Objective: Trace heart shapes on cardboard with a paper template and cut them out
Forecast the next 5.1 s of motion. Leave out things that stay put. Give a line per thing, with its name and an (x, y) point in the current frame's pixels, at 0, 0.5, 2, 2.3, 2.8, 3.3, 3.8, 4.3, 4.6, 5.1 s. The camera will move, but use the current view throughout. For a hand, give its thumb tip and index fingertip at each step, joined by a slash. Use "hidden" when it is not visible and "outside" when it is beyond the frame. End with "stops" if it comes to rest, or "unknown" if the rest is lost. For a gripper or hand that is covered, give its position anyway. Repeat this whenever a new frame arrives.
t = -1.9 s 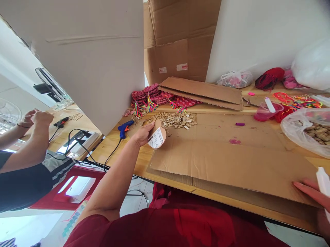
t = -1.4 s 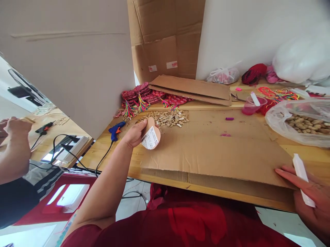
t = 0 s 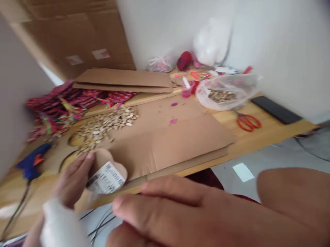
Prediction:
heart-shaped cardboard template with white label: hidden hidden (119, 165) (122, 164) (119, 158) (120, 153) (120, 153) (123, 155) stops
white marker pen: (181, 138) (157, 139) (159, 141) (159, 141) (159, 142) (160, 142) (127, 134) (134, 137) stops

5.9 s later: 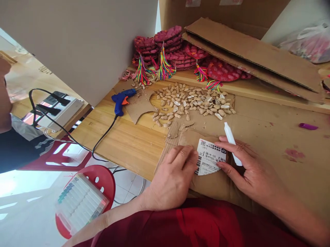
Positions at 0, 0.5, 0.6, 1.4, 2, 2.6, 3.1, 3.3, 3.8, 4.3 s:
white marker pen: (233, 144) (233, 144) (233, 144) (262, 144) (260, 146) (242, 137) (237, 139) (237, 139) (243, 134) (239, 135)
left hand: (193, 168)/(197, 153) (197, 172)/(199, 156) (197, 172)/(200, 156) (204, 164)/(212, 153) (199, 165)/(211, 153) (202, 167)/(212, 153) (204, 169)/(212, 153) (203, 169)/(212, 154) (200, 165)/(211, 153) (201, 164)/(212, 153)
right hand: (219, 161)/(216, 145) (219, 161)/(215, 144) (219, 161)/(215, 144) (247, 147)/(241, 137) (252, 147)/(240, 139) (232, 144)/(225, 134) (227, 146)/(220, 139) (226, 145)/(220, 138) (236, 138)/(228, 131) (232, 140)/(224, 134)

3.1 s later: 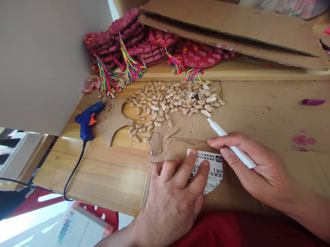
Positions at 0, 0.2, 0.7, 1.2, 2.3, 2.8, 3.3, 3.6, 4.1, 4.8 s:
white marker pen: (232, 143) (232, 143) (239, 138) (234, 139) (196, 140) (153, 148) (152, 151) (152, 143) (152, 144) (150, 146)
left hand: (200, 184)/(207, 163) (200, 185)/(207, 163) (195, 179)/(205, 162) (196, 179)/(206, 162) (207, 186)/(202, 160) stops
right hand: (221, 153)/(211, 146) (221, 152)/(211, 145) (231, 144)/(219, 135) (225, 148)/(214, 139) (178, 145)/(179, 144) (139, 157)/(155, 152) (142, 157)/(154, 156) (144, 148)/(154, 147) (144, 150)/(154, 149) (142, 154)/(153, 152)

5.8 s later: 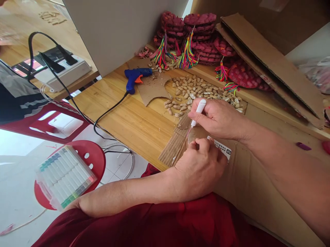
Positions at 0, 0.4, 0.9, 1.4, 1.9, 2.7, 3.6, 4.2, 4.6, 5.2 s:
white marker pen: (198, 113) (199, 112) (201, 112) (204, 111) (209, 111) (207, 111) (225, 119) (229, 121) (230, 123) (242, 126)
left hand: (215, 161)/(215, 151) (214, 158)/(214, 152) (214, 159)/(215, 151) (212, 158)/(216, 151) (213, 157)/(214, 152) (210, 156)/(216, 149) (207, 156)/(215, 146) stops
right hand: (188, 115)/(195, 119) (189, 114)/(196, 118) (191, 112)/(197, 117) (195, 110)/(202, 116) (201, 110)/(206, 117) (199, 107)/(204, 116) (217, 113)/(221, 123) (221, 116)/(225, 127) (222, 117)/(225, 128) (233, 121)/(235, 130)

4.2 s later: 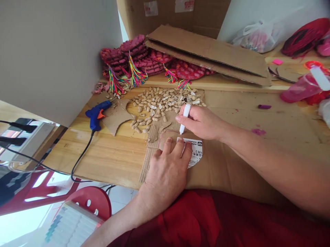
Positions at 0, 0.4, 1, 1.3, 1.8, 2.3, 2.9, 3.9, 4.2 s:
white marker pen: (185, 119) (186, 119) (196, 118) (193, 118) (204, 120) (208, 121) (215, 127) (221, 149) (224, 145)
left hand: (180, 157)/(187, 143) (180, 156)/(188, 143) (181, 156)/(188, 143) (181, 156)/(188, 143) (181, 156)/(188, 144) (182, 156)/(188, 144) (185, 155)/(188, 144) (176, 151)/(187, 143) (177, 153)/(187, 144)
right hand: (176, 117)/(184, 124) (177, 118)/(185, 126) (186, 117)/(194, 124) (185, 117)/(192, 124) (194, 118)/(201, 125) (199, 120)/(206, 127) (205, 125)/(212, 132) (209, 148)/(216, 156) (213, 144)/(219, 151)

